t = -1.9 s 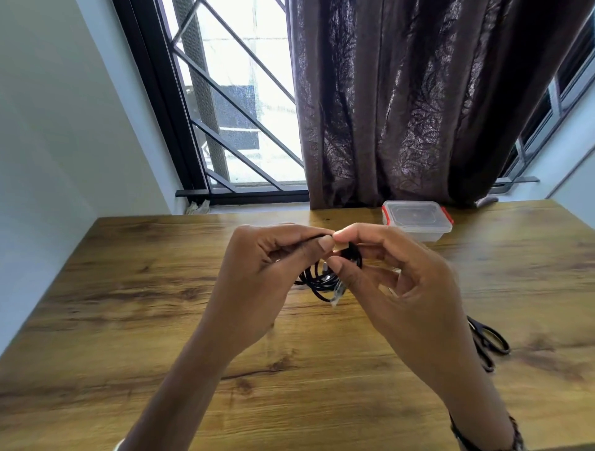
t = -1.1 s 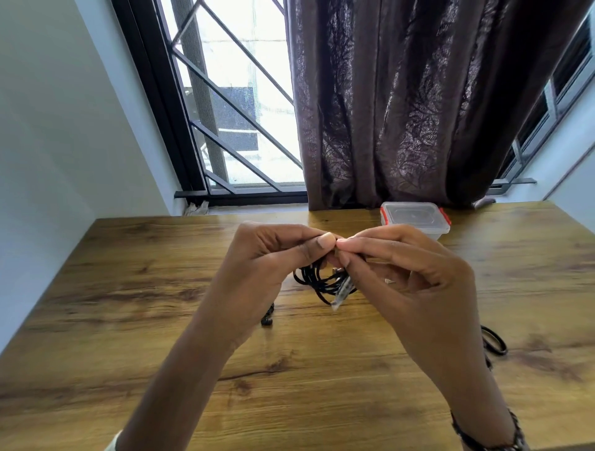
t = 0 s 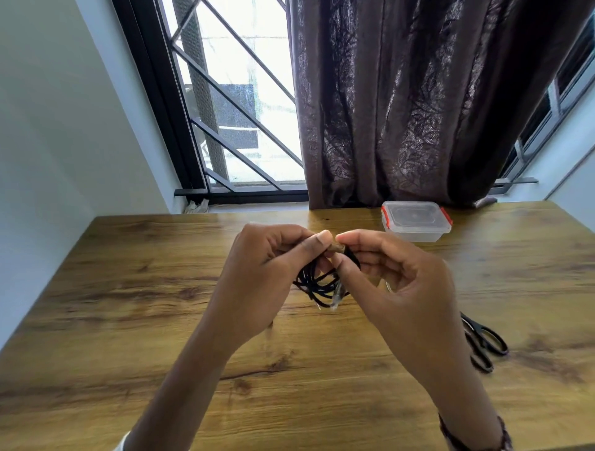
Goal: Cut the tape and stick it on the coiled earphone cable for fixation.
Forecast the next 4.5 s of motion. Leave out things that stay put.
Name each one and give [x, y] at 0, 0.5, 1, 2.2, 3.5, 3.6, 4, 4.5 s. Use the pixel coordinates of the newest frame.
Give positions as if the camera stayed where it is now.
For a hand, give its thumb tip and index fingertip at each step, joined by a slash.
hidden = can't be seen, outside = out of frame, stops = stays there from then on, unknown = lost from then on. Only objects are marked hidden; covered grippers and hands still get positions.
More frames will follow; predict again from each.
coiled black and silver earphones: [325, 278] [329, 277] [332, 277] [322, 270] [319, 300] stops
left hand: [330, 236]/[341, 248] [338, 253]/[343, 223] [330, 247]/[340, 229] [316, 260]/[327, 251] [311, 305]/[304, 286] [311, 305]/[301, 285] [307, 303]/[300, 285] [301, 300]/[303, 283]
right hand: [334, 261]/[336, 236] [336, 260]/[334, 240] [340, 253]/[337, 238] [335, 265]/[326, 246] [326, 296]/[331, 293] [326, 294]/[330, 293] [332, 299]/[332, 294] [372, 299]/[371, 289]

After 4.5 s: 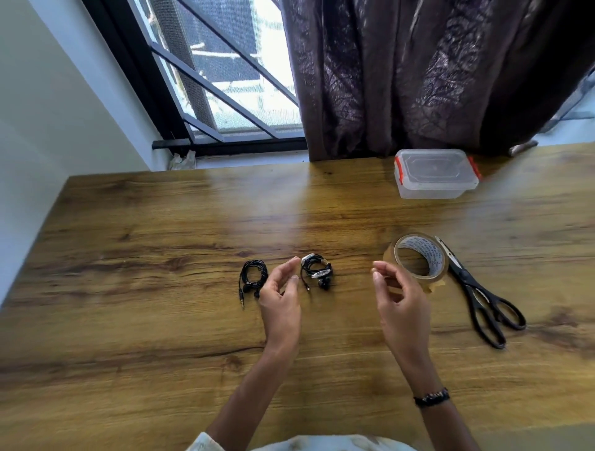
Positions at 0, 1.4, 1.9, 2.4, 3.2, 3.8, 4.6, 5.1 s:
brown tape roll: [416, 260] [410, 254] [411, 275] [421, 298] [414, 301] [414, 307] stops
left hand: [295, 276]/[298, 257] [439, 275]/[424, 262] [419, 279]/[426, 276] [424, 296]/[439, 294] [421, 294]/[412, 265] [437, 285]/[432, 271] [431, 277]/[426, 278] [428, 269]/[423, 274]
right hand: [377, 275]/[376, 263] [470, 273]/[462, 262] [448, 278]/[437, 269] [433, 302]/[424, 292] [422, 309]/[413, 293] [425, 310]/[414, 298] [423, 310]/[417, 304] [425, 307]/[423, 307]

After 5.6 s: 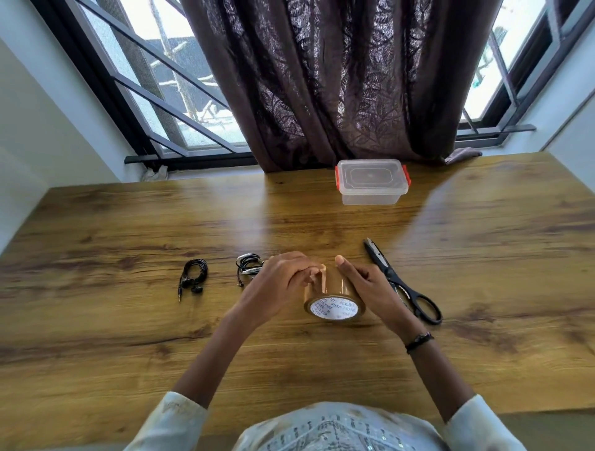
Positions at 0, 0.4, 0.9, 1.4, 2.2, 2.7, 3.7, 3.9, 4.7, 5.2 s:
brown tape roll: [334, 294] [334, 295] [339, 300] [333, 299] [330, 300] [329, 301] [331, 306] stops
left hand: [312, 266]/[322, 261] [309, 281]/[316, 245] [330, 291]/[335, 279] [333, 283]/[330, 283] [329, 277]/[327, 275] [329, 267]/[326, 269] [329, 269]/[342, 273] [330, 270]/[343, 269] [331, 284]/[351, 281] [332, 289]/[353, 284]
right hand: [338, 260]/[335, 288] [331, 251]/[327, 278] [330, 239]/[326, 280] [358, 228]/[333, 245] [323, 316]/[326, 295] [324, 316]/[327, 297] [327, 323]/[329, 301] [327, 324]/[329, 300] [405, 311]/[418, 300] [398, 306]/[417, 308]

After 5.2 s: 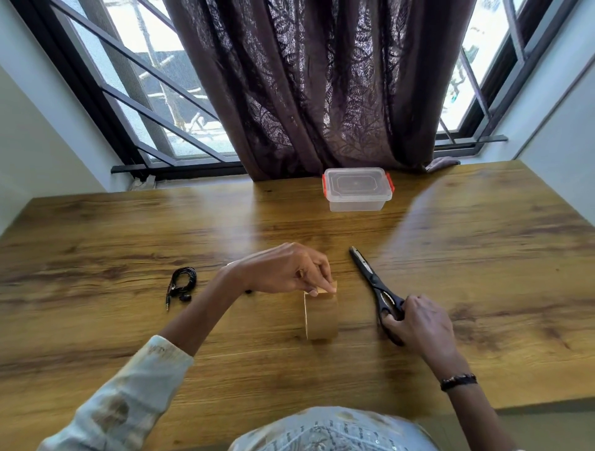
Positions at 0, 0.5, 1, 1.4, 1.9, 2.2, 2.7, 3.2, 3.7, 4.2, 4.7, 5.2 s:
black scissors: [380, 290] [415, 289] [401, 302] [384, 298] [380, 299] [377, 299] [377, 299] [378, 305] [379, 306] [376, 307] [376, 298] [390, 284]
strip of brown tape: hidden hidden hidden hidden hidden hidden hidden hidden hidden [339, 251] [305, 252] [305, 251]
left hand: [321, 292]/[341, 286] [318, 292]/[339, 288] [317, 291]/[341, 286] [318, 295]/[340, 290] [317, 296]/[340, 291] [317, 297]/[339, 291] [317, 298]/[340, 292] [317, 300]/[340, 293] [319, 298]/[342, 291] [330, 267]/[344, 245] [291, 254]/[306, 241] [290, 253]/[303, 239]
right hand: [385, 308]/[403, 310] [429, 323]/[446, 297] [427, 345]/[430, 298] [408, 331]/[413, 292] [405, 324]/[407, 289] [404, 321]/[405, 288] [404, 321]/[407, 291] [405, 328]/[410, 298] [408, 334]/[419, 309] [406, 331]/[421, 311] [398, 329]/[414, 310] [397, 310]/[416, 304]

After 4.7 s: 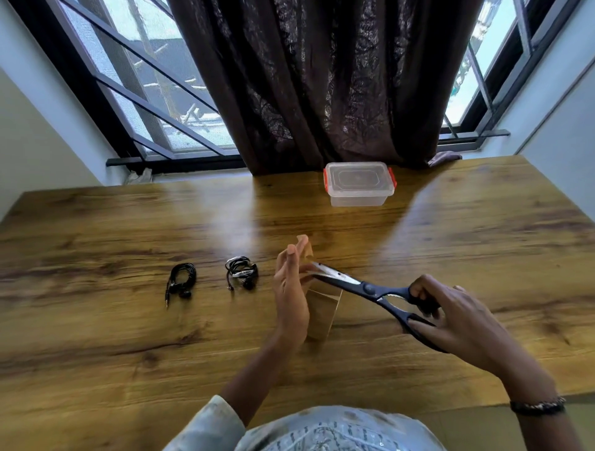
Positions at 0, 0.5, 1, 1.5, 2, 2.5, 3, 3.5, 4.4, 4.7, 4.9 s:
brown tape roll: [322, 308] [322, 308] [322, 308] [322, 308] [346, 271] [359, 258] hidden hidden [360, 261] stops
black scissors: [380, 296] [392, 280] [396, 275] [392, 283] stops
strip of brown tape: [308, 249] [308, 247] [309, 249] [309, 251] [295, 241] [297, 249] [294, 270] [230, 295] [198, 248] [185, 247] [194, 248]
left hand: [294, 251]/[309, 238] [292, 250]/[306, 236] [295, 252]/[308, 238] [295, 252]/[308, 239] [276, 244]/[296, 228] [275, 247]/[302, 234] [261, 274]/[291, 249] [180, 284]/[226, 261] [145, 260]/[150, 250] [179, 268]/[189, 252] [180, 268]/[192, 255]
right hand: [403, 327]/[418, 308] [399, 307]/[418, 300] [399, 304]/[421, 297] [376, 299]/[385, 294] [338, 281]/[341, 267] [334, 276]/[341, 264] [307, 246]/[296, 251] [248, 272]/[241, 276] [201, 232]/[204, 235] [186, 230]/[194, 236] [200, 234]/[200, 237]

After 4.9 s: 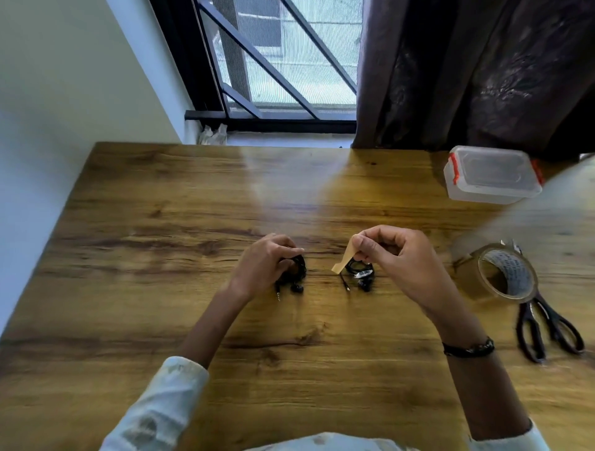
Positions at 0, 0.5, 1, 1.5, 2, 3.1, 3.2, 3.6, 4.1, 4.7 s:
coiled black earphones: [293, 273] [293, 271] [315, 267] [353, 297] [370, 339] [366, 348] [364, 347] [358, 336] [366, 328] [373, 330]
strip of brown tape: [345, 256] [340, 249] [351, 213] [364, 218] [373, 238] [382, 266] [380, 267] [371, 255] [377, 248] [381, 249]
left hand: [292, 259]/[305, 246] [288, 258]/[294, 250] [315, 250]/[318, 240] [356, 251]/[371, 235] [376, 286]/[392, 260] [386, 299]/[386, 229] [380, 293]/[383, 240] [373, 293]/[365, 275] [384, 328]/[365, 264] [375, 325]/[362, 262]
right hand: [356, 240]/[350, 242] [350, 232]/[345, 235] [366, 192]/[363, 200] [377, 193]/[372, 203] [399, 221]/[380, 223] [402, 238]/[396, 250] [404, 238]/[391, 248] [390, 232]/[376, 235] [409, 222]/[390, 220] [419, 221]/[400, 217]

